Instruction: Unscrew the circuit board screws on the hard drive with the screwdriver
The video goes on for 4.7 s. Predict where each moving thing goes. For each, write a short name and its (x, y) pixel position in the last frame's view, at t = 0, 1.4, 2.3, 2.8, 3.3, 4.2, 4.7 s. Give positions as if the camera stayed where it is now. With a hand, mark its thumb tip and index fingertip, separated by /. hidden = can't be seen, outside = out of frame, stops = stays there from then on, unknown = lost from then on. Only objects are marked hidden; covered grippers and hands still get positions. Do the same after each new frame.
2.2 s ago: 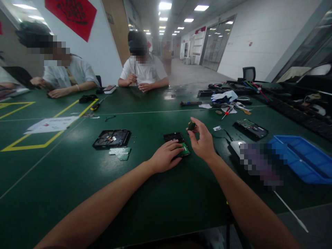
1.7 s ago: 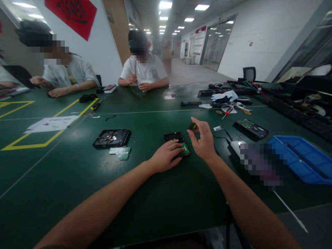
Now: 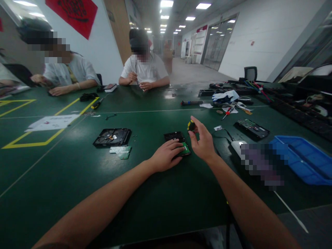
right hand: (191, 132)/(191, 117) (191, 131)/(193, 117) (193, 131)/(188, 134) (190, 131)/(192, 118) (189, 132)/(192, 118) (192, 130)/(194, 117) (190, 131)/(191, 118)

